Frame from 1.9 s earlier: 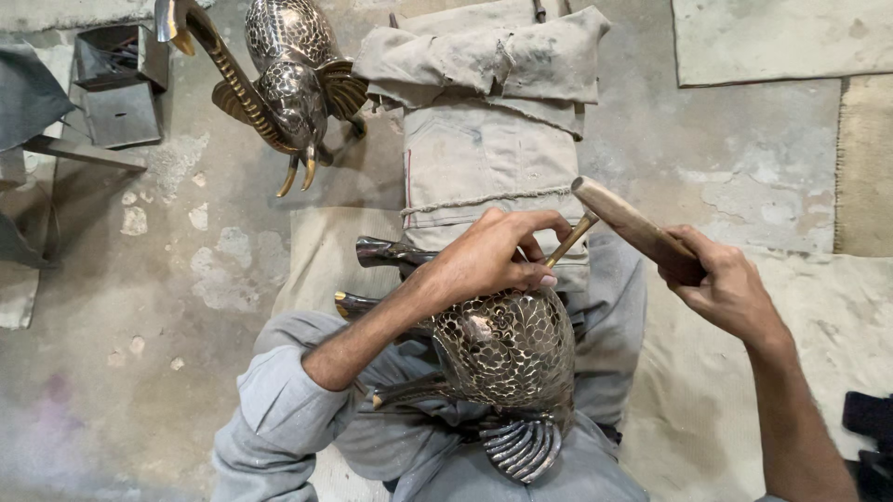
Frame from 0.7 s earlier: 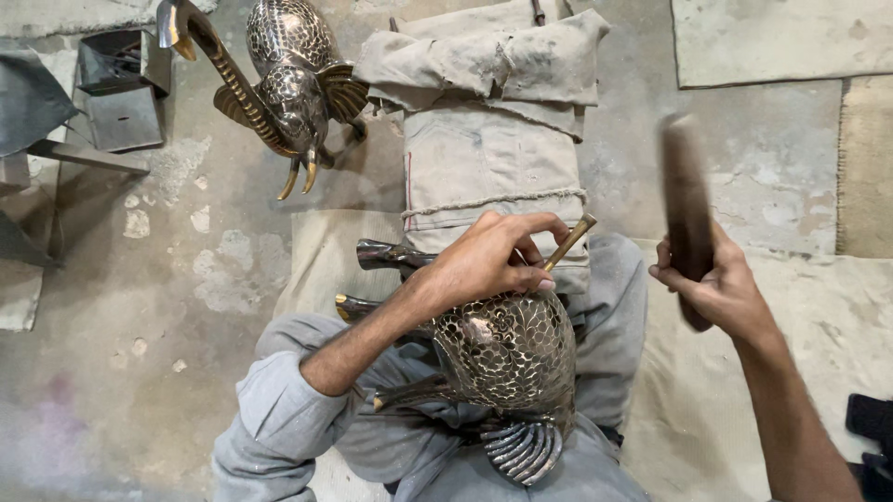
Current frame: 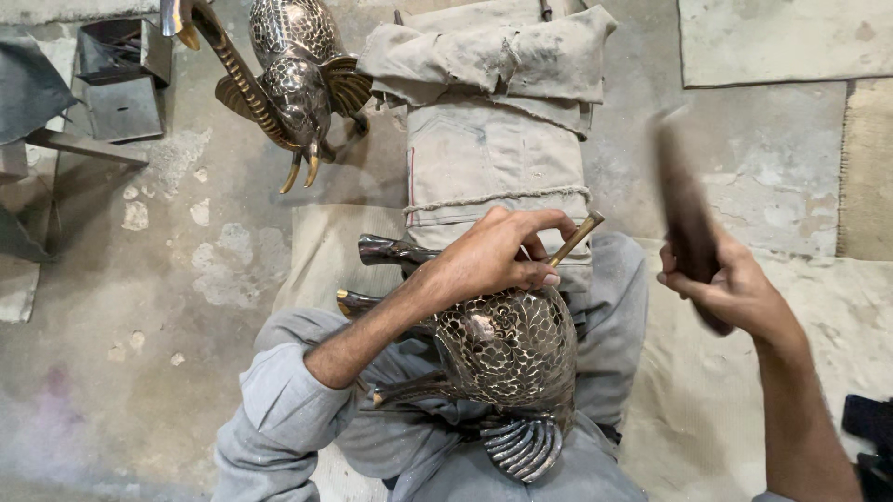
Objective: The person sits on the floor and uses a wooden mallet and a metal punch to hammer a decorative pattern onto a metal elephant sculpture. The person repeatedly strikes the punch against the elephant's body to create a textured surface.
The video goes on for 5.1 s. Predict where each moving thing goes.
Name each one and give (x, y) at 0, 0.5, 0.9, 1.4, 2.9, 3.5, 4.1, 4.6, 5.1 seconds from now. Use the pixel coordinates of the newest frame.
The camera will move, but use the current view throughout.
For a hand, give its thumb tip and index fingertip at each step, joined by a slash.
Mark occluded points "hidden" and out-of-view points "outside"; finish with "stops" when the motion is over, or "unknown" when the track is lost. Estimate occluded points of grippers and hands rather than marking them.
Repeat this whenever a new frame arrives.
wooden mallet stick: (691, 223) (696, 223) (644, 238) (704, 222) (658, 235) (705, 234) (649, 246) (678, 212) (660, 231)
right hand: (663, 272)/(673, 236) (668, 270)/(679, 240) (662, 285)/(661, 240) (665, 275)/(676, 237) (664, 287)/(667, 253) (664, 281)/(678, 248) (653, 286)/(662, 251) (669, 277)/(698, 220) (659, 281)/(677, 238)

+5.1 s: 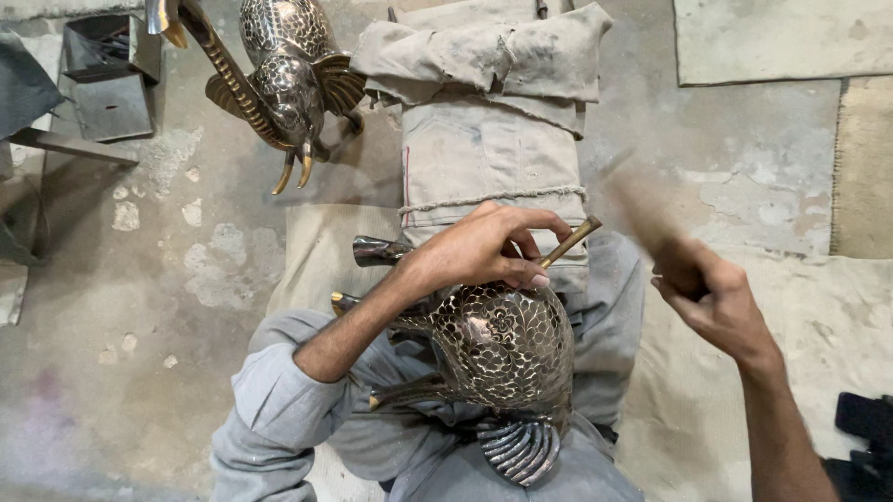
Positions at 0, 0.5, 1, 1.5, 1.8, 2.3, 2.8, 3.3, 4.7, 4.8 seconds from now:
wooden mallet stick: (656, 230) (713, 219) (670, 225) (659, 235) (690, 217) (678, 223) (690, 230) (703, 228) (644, 239) (684, 215)
right hand: (655, 281)/(673, 237) (664, 272)/(683, 241) (666, 279)/(680, 232) (666, 281)/(677, 238) (664, 276)/(682, 231) (663, 279)/(678, 234) (661, 280)/(671, 239) (663, 281)/(676, 242) (660, 274)/(675, 222) (663, 271)/(682, 220)

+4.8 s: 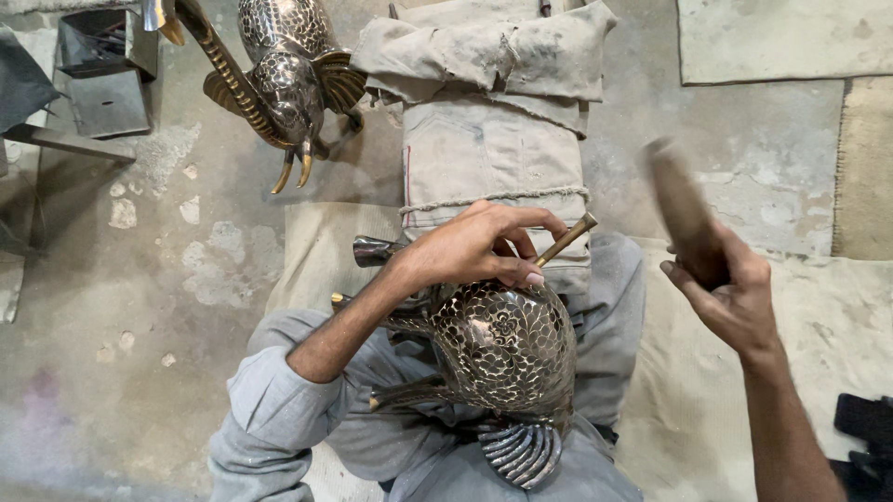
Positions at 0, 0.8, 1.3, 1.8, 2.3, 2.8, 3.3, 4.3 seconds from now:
wooden mallet stick: (687, 216) (653, 232) (650, 235) (644, 238) (644, 237) (651, 234) (643, 233) (659, 229)
right hand: (665, 271)/(685, 220) (667, 277)/(677, 225) (668, 277)/(678, 221) (660, 279)/(667, 226) stops

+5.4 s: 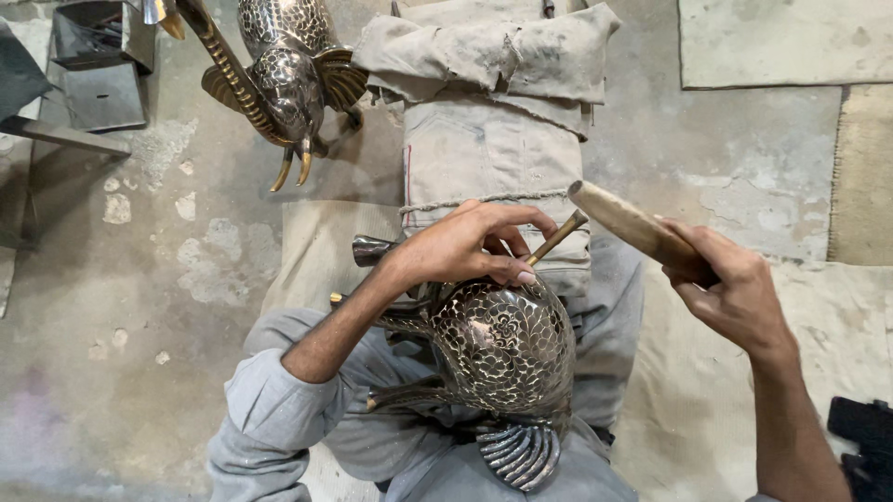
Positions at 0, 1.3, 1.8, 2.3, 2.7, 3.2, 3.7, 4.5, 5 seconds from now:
wooden mallet stick: (643, 233) (648, 244) (712, 213) (687, 211) (644, 237) (675, 239) (668, 326) (653, 263) (662, 254)
metal punch: (555, 238) (554, 239) (553, 239) (553, 237) (554, 238) (552, 242) (579, 261) (585, 269) (587, 268)
left hand: (532, 280)/(554, 233) (532, 281)/(556, 231) (531, 279)/(554, 232) (530, 279)/(553, 231) (531, 277)/(557, 229) (527, 279)/(558, 229) (558, 302)/(580, 253) (559, 304)/(582, 263) (561, 307)/(581, 262)
right hand: (665, 276)/(668, 223) (662, 276)/(671, 235) (665, 269)/(677, 226) (665, 270)/(678, 223) (668, 280)/(669, 230) (654, 286)/(665, 237) (583, 318)/(599, 312) (639, 296)/(660, 292) (642, 294)/(663, 284)

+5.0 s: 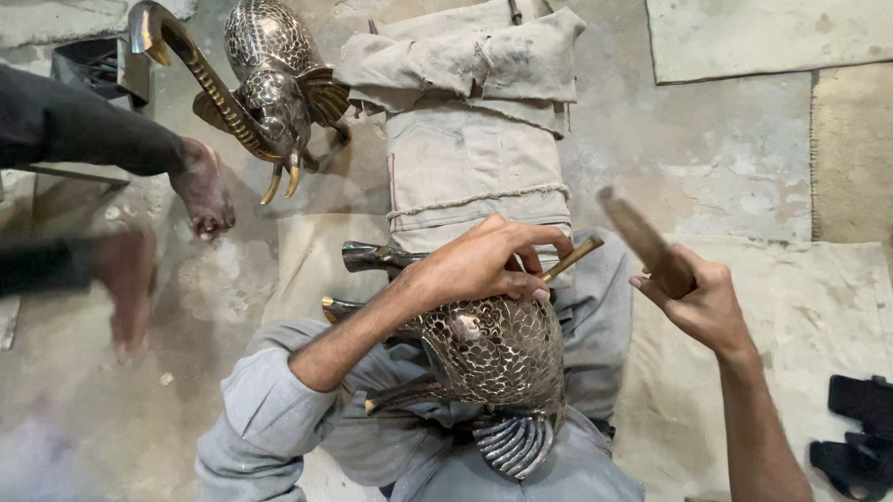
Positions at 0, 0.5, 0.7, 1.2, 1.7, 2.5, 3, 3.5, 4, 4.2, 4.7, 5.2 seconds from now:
wooden mallet stick: (647, 244) (645, 245) (633, 248) (632, 248) (638, 256) (641, 251) (669, 248) (623, 289) (597, 386) (591, 411) stops
metal punch: (571, 259) (572, 258) (571, 258) (571, 258) (570, 258) (573, 255) (574, 254) (443, 206) (328, 363) (381, 358) (383, 336) (364, 306)
metal elephant sculpture: (488, 354) (488, 354) (488, 354) (488, 354) (488, 354) (488, 354) (488, 354) (488, 354) (488, 354) (488, 341) (469, 345) (432, 327)
left hand: (548, 299)/(565, 254) (549, 299)/(567, 254) (548, 297)/(567, 254) (548, 300)/(566, 255) (547, 298)/(563, 258) (550, 292)/(571, 247) (549, 291)/(573, 246) (450, 242)/(446, 197) (338, 358)/(354, 359) (383, 351)/(395, 358) (387, 316)/(391, 330) (367, 289)/(375, 307)
right hand: (632, 284)/(651, 273) (633, 284)/(648, 270) (633, 283)/(651, 272) (634, 287)/(652, 273) (637, 292)/(650, 279) (641, 294)/(650, 272) (636, 297)/(648, 278) (586, 315)/(598, 304) (568, 380)/(589, 355) (562, 376)/(563, 326) (535, 411)/(521, 354) (508, 417)/(507, 342)

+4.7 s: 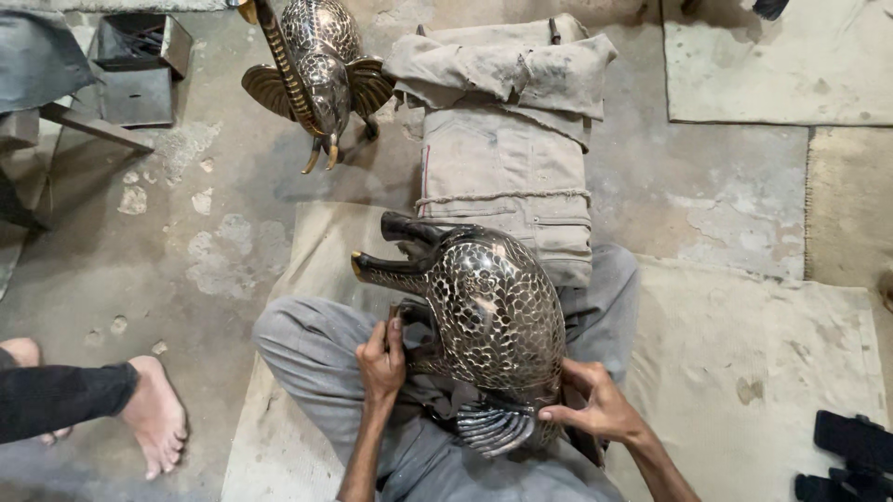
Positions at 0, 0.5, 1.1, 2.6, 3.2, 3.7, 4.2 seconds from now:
wooden mallet stick: (583, 425) (583, 425) (583, 425) (583, 425) (547, 362) (678, 353) hidden
metal punch: (391, 323) (377, 292) (386, 310) (422, 179) (416, 152) (407, 149) (396, 149)
metal elephant sculpture: (491, 323) (460, 299) (464, 310) (512, 223) (505, 212) (494, 205) (488, 199)
left hand: (398, 304)/(398, 320) (383, 275)/(386, 295) (388, 298)/(394, 318) (431, 181)/(417, 200) (425, 142)/(404, 177) (413, 139)/(399, 159) (408, 137)/(387, 170)
right hand: (534, 413)/(524, 356) (508, 415)/(512, 342) (535, 434)/(535, 365) (525, 331)/(543, 277) (544, 413)/(562, 357) (657, 366)/(692, 337) (631, 361)/(672, 329)

